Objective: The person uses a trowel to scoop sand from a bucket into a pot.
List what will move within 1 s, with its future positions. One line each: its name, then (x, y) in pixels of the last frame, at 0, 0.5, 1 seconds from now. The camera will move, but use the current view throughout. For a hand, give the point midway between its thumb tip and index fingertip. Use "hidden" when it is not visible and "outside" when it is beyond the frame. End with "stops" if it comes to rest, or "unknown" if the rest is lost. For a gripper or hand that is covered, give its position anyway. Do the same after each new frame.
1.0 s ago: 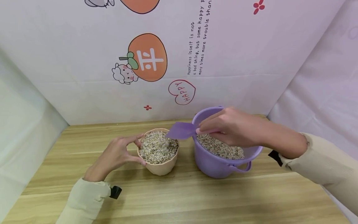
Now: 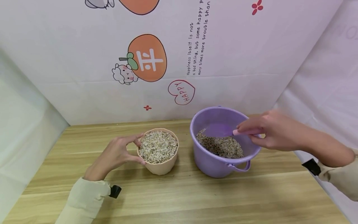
purple trowel: (224, 131) (220, 144) (220, 145)
right hand: (246, 137) (239, 145) (239, 147)

